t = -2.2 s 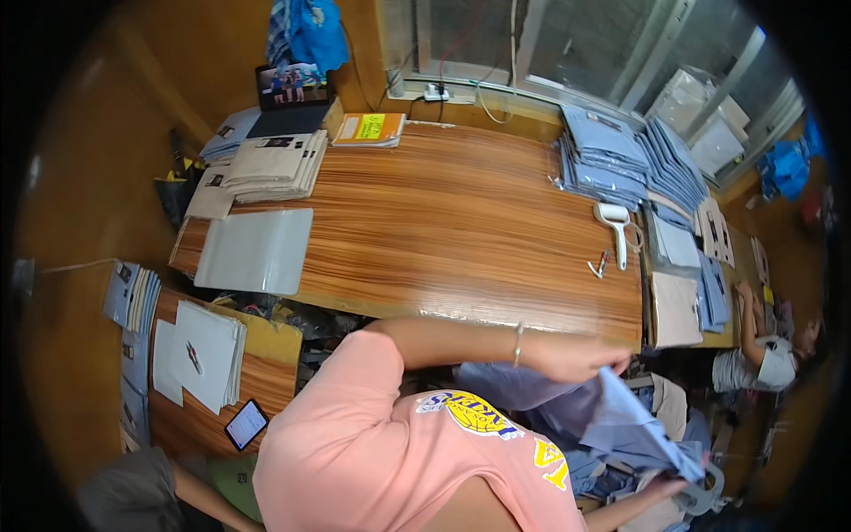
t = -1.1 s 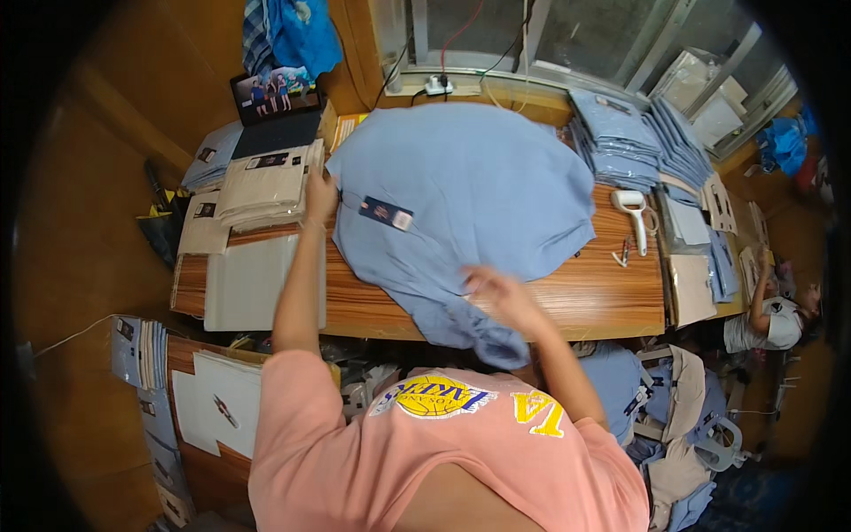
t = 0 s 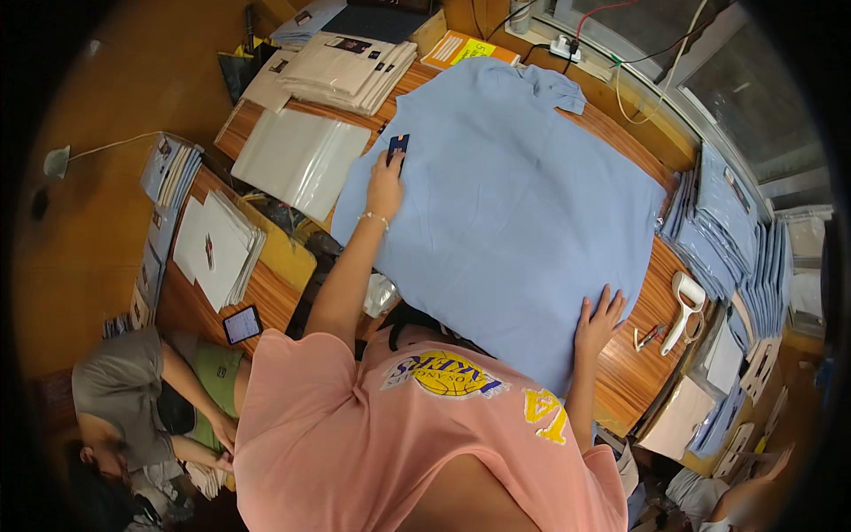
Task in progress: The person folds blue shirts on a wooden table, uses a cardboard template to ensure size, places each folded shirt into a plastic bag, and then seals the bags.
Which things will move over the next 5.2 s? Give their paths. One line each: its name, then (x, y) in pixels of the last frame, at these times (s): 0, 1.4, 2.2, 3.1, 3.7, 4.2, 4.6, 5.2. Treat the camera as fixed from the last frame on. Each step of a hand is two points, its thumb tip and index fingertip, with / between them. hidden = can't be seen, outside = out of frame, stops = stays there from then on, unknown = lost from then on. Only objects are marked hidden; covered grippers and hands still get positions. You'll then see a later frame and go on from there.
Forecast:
light blue long-sleeved shirt: (503, 219) (492, 212) (502, 200) (510, 214) (489, 199) stops
cardboard template sheet: hidden hidden hidden hidden (213, 259) (215, 256) (266, 165) (476, 223)
left hand: (404, 173)/(402, 154) (379, 173)/(373, 161) (434, 131)/(440, 114) (416, 207)/(423, 183) (319, 207)/(296, 186) (198, 250)/(198, 250) (187, 146)/(199, 135) (387, 183)/(388, 161)

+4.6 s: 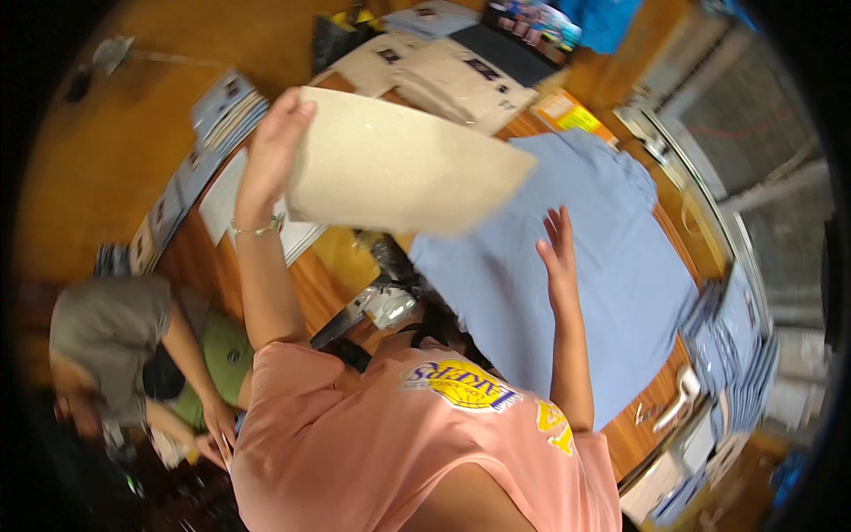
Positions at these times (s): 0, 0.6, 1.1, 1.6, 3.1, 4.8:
light blue long-sleeved shirt: (585, 273) (585, 273) (585, 273) (585, 273) (560, 270) (598, 261)
cardboard template sheet: (399, 166) (537, 278) (527, 220) (525, 219) (519, 211) (519, 211)
left hand: (314, 102)/(326, 95) (472, 219)/(479, 197) (480, 248)/(494, 220) (487, 248)/(493, 221) (420, 314)/(420, 320) (563, 234)/(563, 227)
right hand: (538, 239)/(558, 208) (580, 306)/(586, 293) (564, 248)/(566, 243) (558, 248)/(570, 244) (601, 383)/(609, 375) (657, 376)/(654, 374)

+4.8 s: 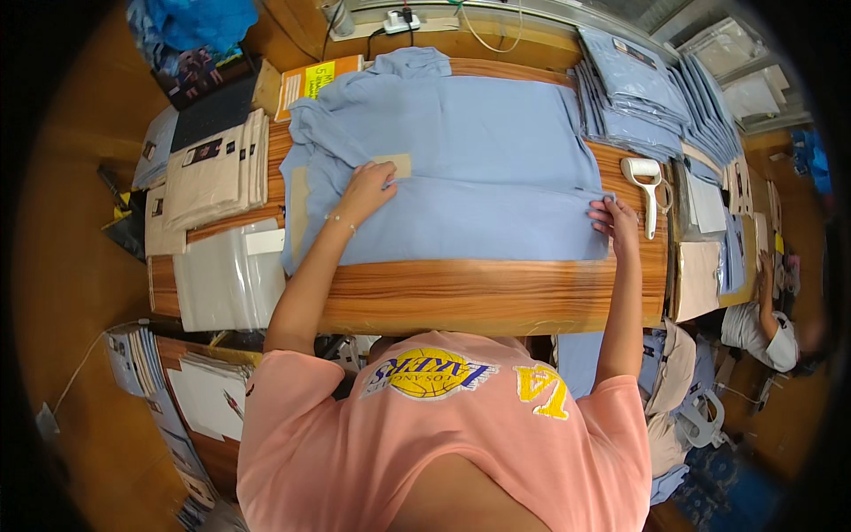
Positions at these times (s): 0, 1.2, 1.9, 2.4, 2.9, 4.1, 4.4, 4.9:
light blue long-sleeved shirt: (445, 173) (431, 221) (404, 229) (409, 235) (428, 238) (453, 223) (457, 241) (456, 269)
cardboard template sheet: (348, 193) (341, 258) (308, 288) stops
left hand: (395, 184)/(388, 180) (389, 243)/(386, 225) (337, 249)/(323, 233) (331, 246)/(325, 238) (329, 274)/(350, 268) (357, 129)/(339, 126) (322, 174)/(320, 168) (414, 308)/(405, 291)
right hand: (606, 200)/(602, 200) (553, 247)/(570, 223) (334, 101)/(339, 91) (395, 69)/(389, 66) (524, 273)/(521, 259) (577, 153)/(573, 148) (623, 206)/(625, 196) (605, 293)/(601, 285)

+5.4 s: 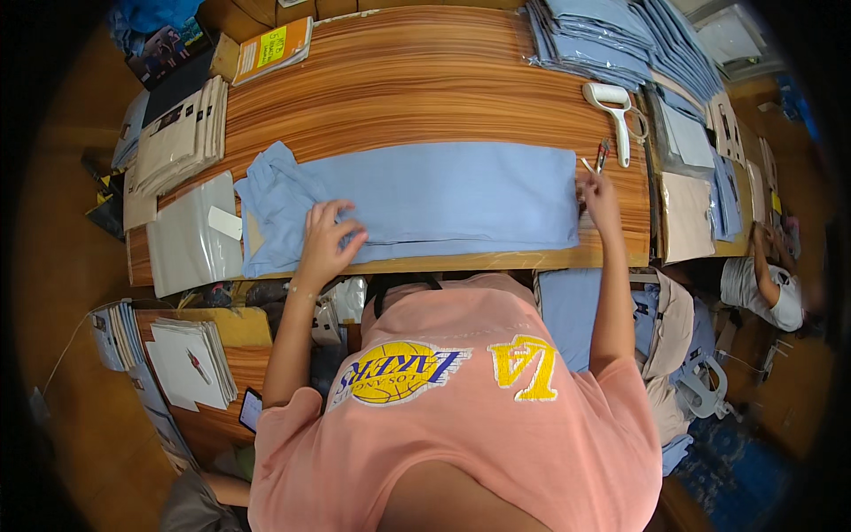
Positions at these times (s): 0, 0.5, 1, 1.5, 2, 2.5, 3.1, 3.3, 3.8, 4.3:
light blue long-sleeved shirt: (419, 199) (409, 203) (369, 202) (292, 228) (352, 207) (379, 212) (399, 206) (411, 208) (378, 207) (380, 209)
left hand: (366, 238)/(362, 228) (393, 234)/(394, 206) (404, 232)/(403, 200) (228, 191)/(235, 169) (316, 209)/(319, 215) (279, 194)/(275, 186) (459, 214)/(453, 170) (486, 213)/(476, 172) (451, 194)/(453, 189) (472, 178)/(485, 161)
right hand: (584, 187)/(581, 178) (533, 209)/(537, 176) (308, 150)/(295, 143) (255, 233)/(262, 218) (468, 181)/(480, 177) (516, 184)/(524, 189) (566, 198)/(587, 188) (564, 197)/(577, 186) (510, 193)/(506, 176) (508, 189)/(508, 183)

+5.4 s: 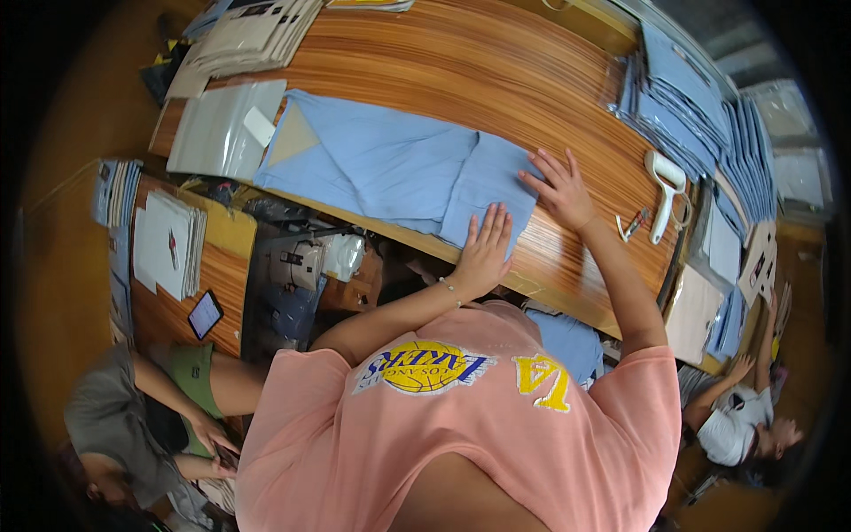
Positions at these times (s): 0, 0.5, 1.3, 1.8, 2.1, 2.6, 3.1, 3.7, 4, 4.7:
light blue long-sleeved shirt: (399, 170) (390, 172) (377, 156) (380, 154) (384, 157) (381, 155) (379, 154) (376, 146) stops
cardboard template sheet: (291, 136) (338, 128) hidden hidden hidden hidden hidden hidden hidden hidden
left hand: (514, 260)/(508, 215) (393, 205)/(417, 191) (310, 163)/(305, 155) (309, 156)/(309, 153) (307, 151)/(310, 153) (342, 179)/(333, 182) (336, 181)/(326, 182) (371, 166)/(380, 138) (370, 165)/(378, 136) (369, 163)/(377, 131)
right hand: (540, 191)/(520, 173) (492, 154)/(464, 149) (380, 94)/(385, 96) (381, 83)/(381, 85) (382, 89)/(380, 86) (378, 87)/(379, 88) (377, 87)/(375, 86) (435, 146)/(441, 143) (442, 195)/(446, 191) (421, 217)/(423, 215)

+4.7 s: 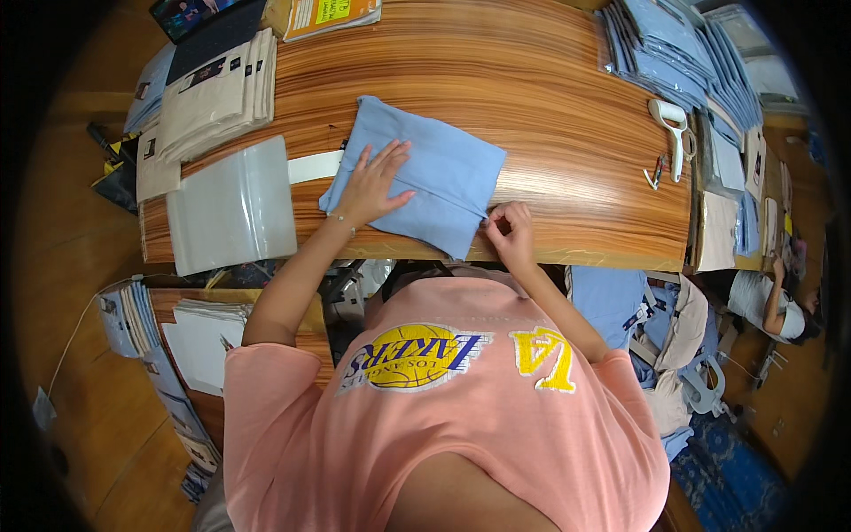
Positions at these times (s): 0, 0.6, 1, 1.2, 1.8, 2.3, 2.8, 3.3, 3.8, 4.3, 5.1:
light blue long-sleeved shirt: (419, 176) (416, 173) (414, 174) (413, 173) (411, 183) (408, 186) (422, 155) (468, 182) stops
left hand: (412, 194)/(408, 160) (405, 200)/(396, 190) (403, 194)/(395, 185) (411, 230)/(407, 231) (439, 251)/(439, 254) (369, 237)/(364, 233) (350, 146)/(347, 140) (406, 244)/(435, 243) (410, 129)/(436, 119) (403, 144)/(407, 146) (425, 237)/(421, 209)
right hand: (486, 231)/(489, 229) (496, 181)/(502, 180) (502, 160)/(508, 153) (493, 154)/(496, 136) (487, 173)/(489, 153) (448, 145)/(448, 122) (436, 78)/(436, 74) (528, 247)/(520, 232) (530, 159)/(521, 145) (464, 181)/(466, 164) (504, 182)/(516, 153)

